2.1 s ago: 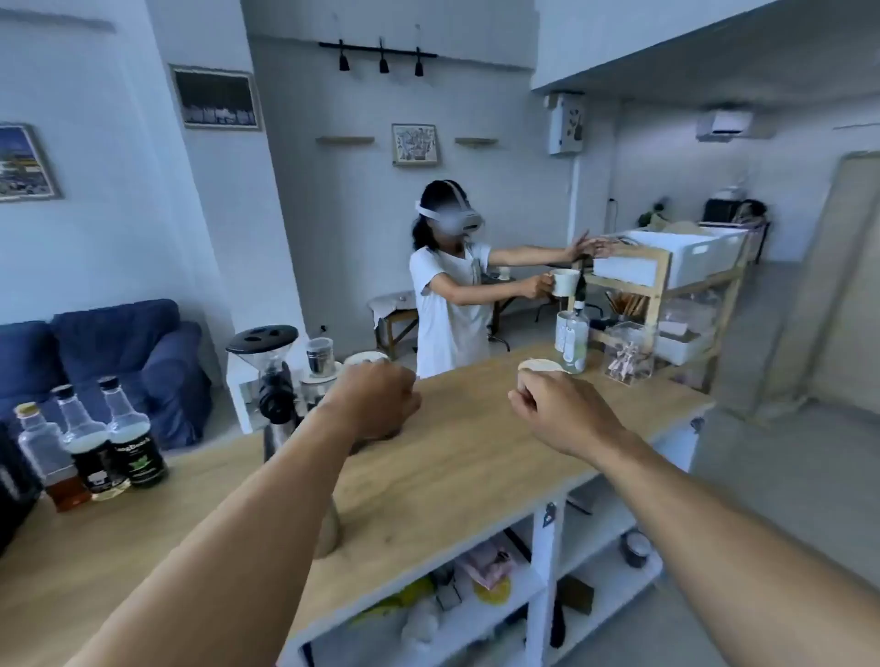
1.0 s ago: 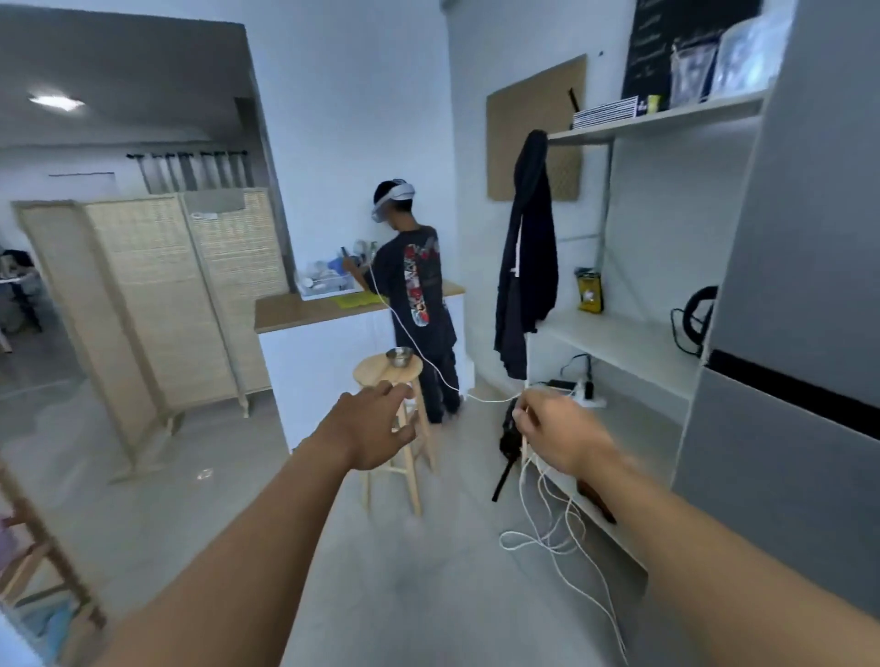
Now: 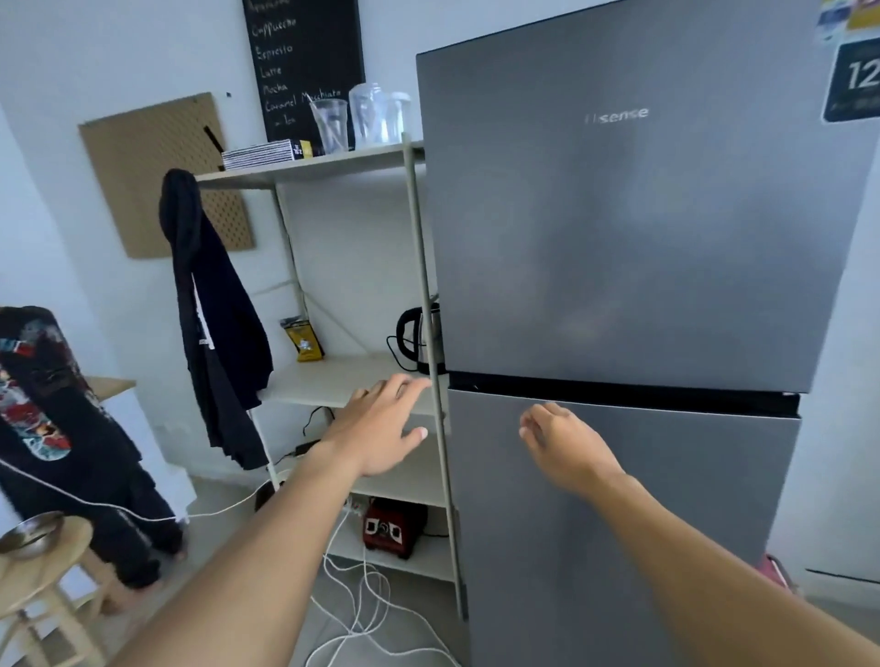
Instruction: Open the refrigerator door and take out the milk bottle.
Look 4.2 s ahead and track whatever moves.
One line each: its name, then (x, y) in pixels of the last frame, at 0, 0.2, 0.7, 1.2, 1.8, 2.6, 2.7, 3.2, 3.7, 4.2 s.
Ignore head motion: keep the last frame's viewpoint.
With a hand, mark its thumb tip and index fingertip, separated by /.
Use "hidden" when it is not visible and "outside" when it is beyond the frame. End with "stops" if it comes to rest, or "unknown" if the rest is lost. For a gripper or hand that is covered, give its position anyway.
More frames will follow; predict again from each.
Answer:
grey lower refrigerator door: (605, 550) (605, 550) (605, 550) (538, 455) (521, 492) outside outside outside outside outside
left hand: (429, 423)/(431, 374) (444, 369)/(448, 328) (462, 359)/(486, 298) (464, 352)/(484, 302) (469, 355)/(483, 307) (591, 587)/(636, 615) (632, 631)/(673, 663) outside outside outside
right hand: (526, 423)/(525, 427) (516, 400)/(514, 394) (500, 400)/(498, 376) (497, 394)/(503, 389) (498, 438)/(498, 432) (779, 625)/(759, 583) outside/(838, 625) outside outside outside

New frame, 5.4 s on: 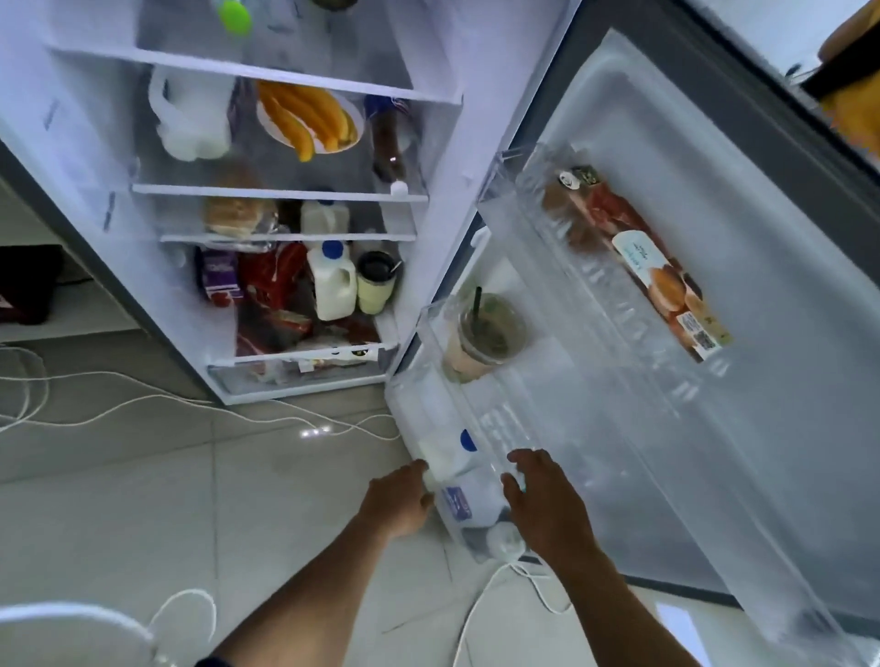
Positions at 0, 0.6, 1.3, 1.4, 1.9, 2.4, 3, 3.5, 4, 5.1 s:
grey lower refrigerator door: (646, 358) (646, 358) (646, 358) (646, 358) (646, 358) (605, 420) (579, 468) (484, 498) (404, 365) (282, 214)
plastic milk bottle: (445, 451) (455, 456) (370, 437) (344, 444) (364, 472) (782, 582) outside hidden hidden outside
blue bottle cap: (467, 440) (466, 440) (365, 397) (344, 396) (499, 290) hidden hidden hidden hidden hidden
left hand: (433, 491)/(422, 460) (471, 465)/(449, 460) (381, 421)/(371, 447) (358, 420)/(345, 445) (462, 340)/(391, 365) outside unknown
right hand: (504, 473)/(506, 456) (502, 464)/(505, 470) (478, 457)/(493, 445) (468, 454)/(479, 458) (784, 444)/(744, 439) outside outside unknown

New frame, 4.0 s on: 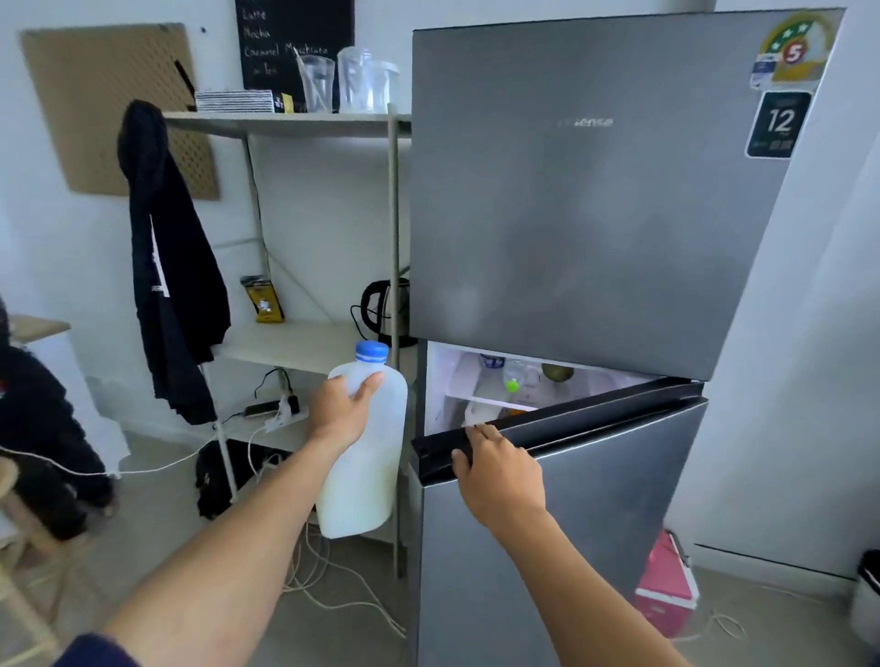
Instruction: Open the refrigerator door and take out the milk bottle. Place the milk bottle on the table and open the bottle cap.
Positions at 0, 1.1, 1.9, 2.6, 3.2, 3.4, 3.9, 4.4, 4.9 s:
grey lower refrigerator door: (557, 529) (516, 458) (505, 442) (505, 442) hidden hidden hidden hidden hidden
plastic milk bottle: (362, 446) (339, 396) (336, 379) (325, 458) outside hidden hidden hidden hidden
blue bottle cap: (371, 351) (346, 342) (322, 315) (277, 394) outside hidden hidden hidden hidden
left hand: (375, 372)/(355, 406) (348, 355)/(332, 374) (327, 327)/(321, 352) (296, 406)/(296, 432) outside unknown
right hand: (457, 443)/(467, 431) (426, 374)/(440, 352) (323, 422)/(371, 384) (316, 520)/(348, 455) outside unknown

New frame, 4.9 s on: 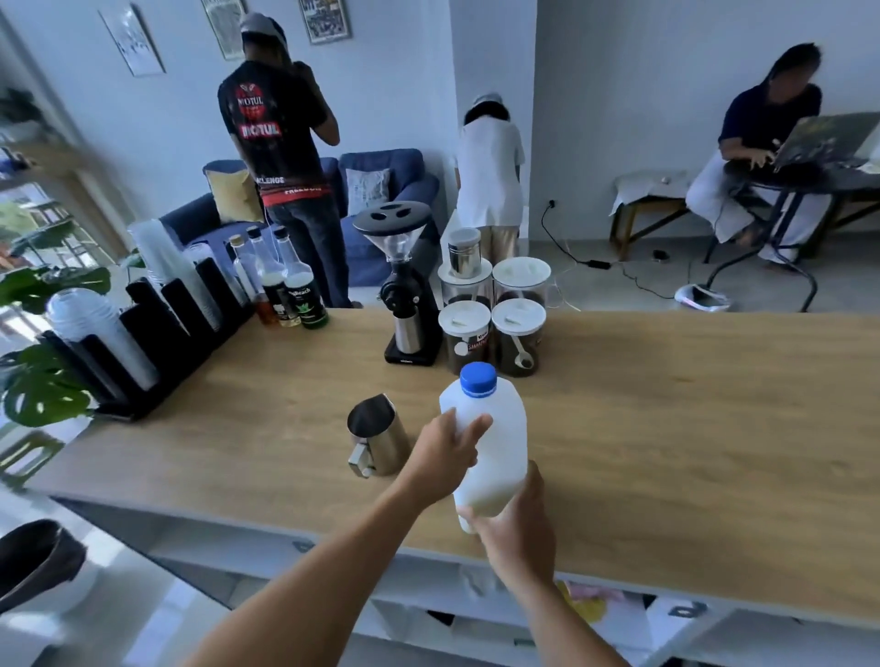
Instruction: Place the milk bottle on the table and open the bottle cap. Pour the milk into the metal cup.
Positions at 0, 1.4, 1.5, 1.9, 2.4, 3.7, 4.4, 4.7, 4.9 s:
plastic milk bottle: (488, 443) (458, 404) (456, 399) (454, 390) (456, 387) (460, 392) (437, 372) (423, 375) (410, 384)
blue bottle cap: (477, 377) (450, 332) (456, 334) (459, 327) (547, 440) (517, 487) stops
metal cup with handle: (377, 436) (377, 436) (377, 436) (377, 436) (377, 436) (377, 436) (372, 413) (372, 402) (369, 404)
left hand: (484, 412)/(466, 441) (459, 380)/(441, 410) (457, 378)/(440, 404) (458, 371)/(438, 393) (456, 372)/(439, 397) (355, 440)/(338, 431) (344, 429)/(344, 444) (344, 415)/(331, 426) (344, 413)/(327, 425)
right hand: (460, 508)/(519, 463) (435, 335)/(462, 336) (442, 339)/(451, 329) (449, 336)/(439, 317) (524, 442)/(559, 417) (432, 396)/(432, 399) (445, 347)/(433, 372) (430, 328)/(436, 361) (397, 335)/(426, 364)

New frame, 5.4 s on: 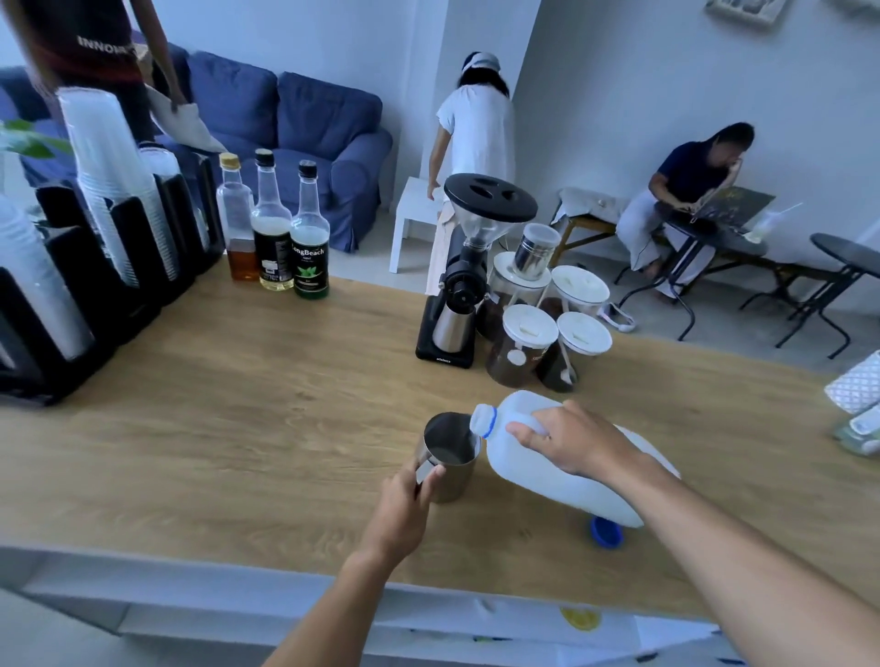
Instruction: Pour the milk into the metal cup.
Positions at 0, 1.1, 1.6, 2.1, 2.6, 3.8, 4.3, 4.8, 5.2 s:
right hand: (512, 422)/(561, 440) (490, 429)/(540, 443) (487, 424)/(539, 437) (485, 426)/(538, 436) stops

